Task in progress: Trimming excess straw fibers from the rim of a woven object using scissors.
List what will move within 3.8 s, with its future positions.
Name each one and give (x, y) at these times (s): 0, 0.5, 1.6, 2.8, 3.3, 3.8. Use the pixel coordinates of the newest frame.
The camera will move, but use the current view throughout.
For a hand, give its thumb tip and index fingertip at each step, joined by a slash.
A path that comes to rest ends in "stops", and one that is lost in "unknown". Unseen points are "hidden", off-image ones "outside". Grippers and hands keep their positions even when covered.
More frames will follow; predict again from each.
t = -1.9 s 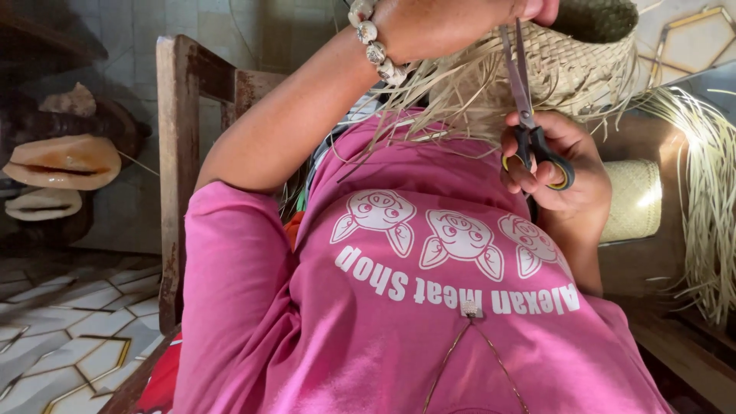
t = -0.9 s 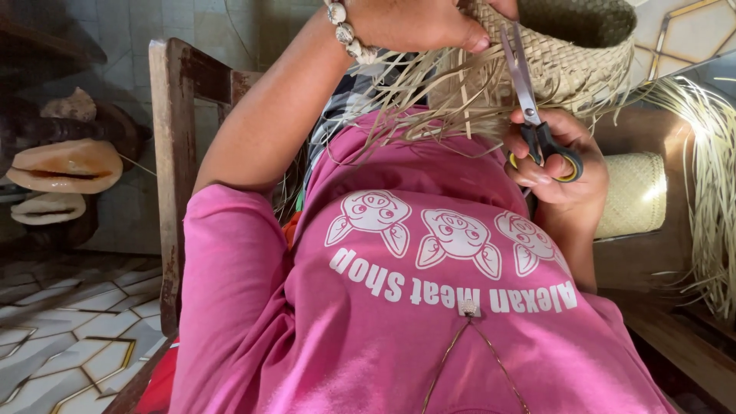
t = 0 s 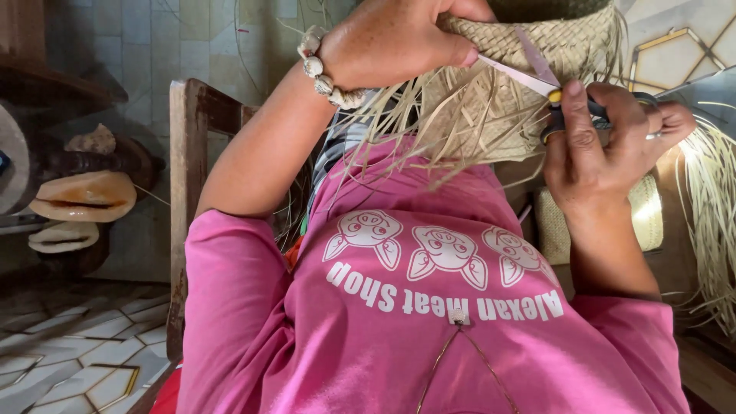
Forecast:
black and yellow scissors: (559, 99) (576, 76) (559, 70) (545, 71) (625, 74) (622, 65)
woven straw basket: (512, 80) (509, 77) (499, 86) (495, 89) (510, 84) (487, 53)
left hand: (470, 58)/(489, 28) (477, 43)/(492, 34) (476, 44)/(493, 34) (467, 48)/(488, 38) (453, 53)/(496, 17) (418, 30)/(474, 25)
right hand: (597, 126)/(576, 81) (611, 110)/(599, 53) (626, 102)/(577, 47) (596, 83)/(557, 56) (570, 110)/(642, 61) (568, 102)/(637, 55)

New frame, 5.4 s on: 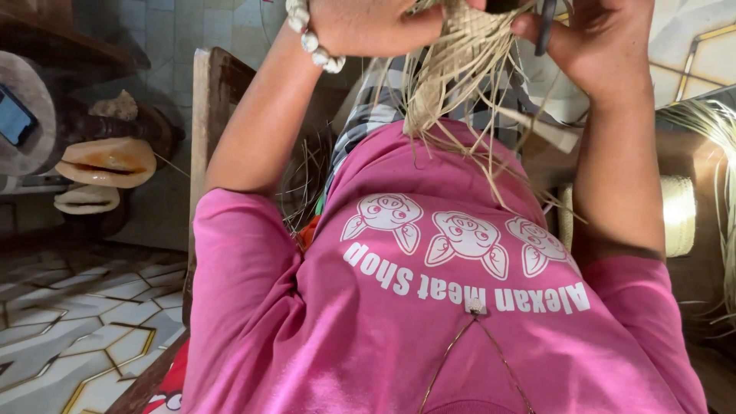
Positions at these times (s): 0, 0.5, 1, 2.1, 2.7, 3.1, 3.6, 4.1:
black and yellow scissors: hidden (562, 29) (485, 45) (510, 106) (512, 108) (493, 87) (484, 85) (470, 85)
woven straw basket: hidden (476, 42) (451, 41) (468, 22) (496, 19) (497, 20) (490, 28) (480, 35)

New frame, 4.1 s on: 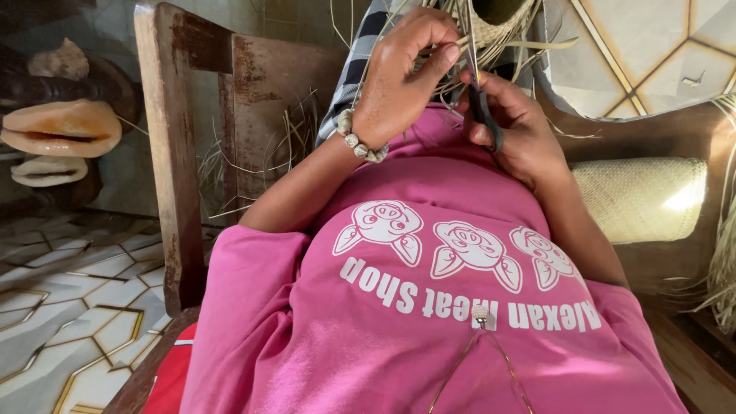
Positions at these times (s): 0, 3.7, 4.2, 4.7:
black and yellow scissors: (476, 83) hidden (489, 19) (483, 13)
woven straw basket: (495, 25) (454, 30) (450, 20) (426, 32)
left hand: (453, 47)/(450, 56) (404, 41)/(427, 34) (430, 43)/(422, 56) (218, 12)/(237, 4)

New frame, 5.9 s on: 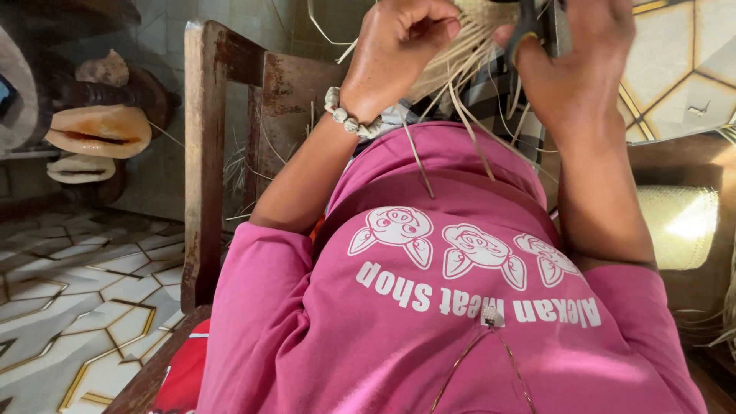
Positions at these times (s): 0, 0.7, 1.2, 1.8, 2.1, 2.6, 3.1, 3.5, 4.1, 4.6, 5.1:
black and yellow scissors: hidden (493, 102) (484, 96) (483, 88) (478, 81) (474, 80) (473, 80) (471, 83) (539, 19) (511, 21) (505, 34)
woven straw basket: (474, 32) (482, 31) (482, 29) (503, 28) (500, 29) (499, 30) (499, 32) (500, 30) (483, 37) (462, 57) (445, 63)
left hand: (457, 27)/(458, 35) (442, 8)/(433, 30) (445, 15)/(439, 33) (456, 29)/(446, 46) (453, 33)/(452, 41) (453, 36)/(448, 46) (454, 36)/(449, 48) (450, 43)/(450, 49) (391, 85)/(391, 92) (307, 137)/(310, 135) (370, 56)/(388, 49)

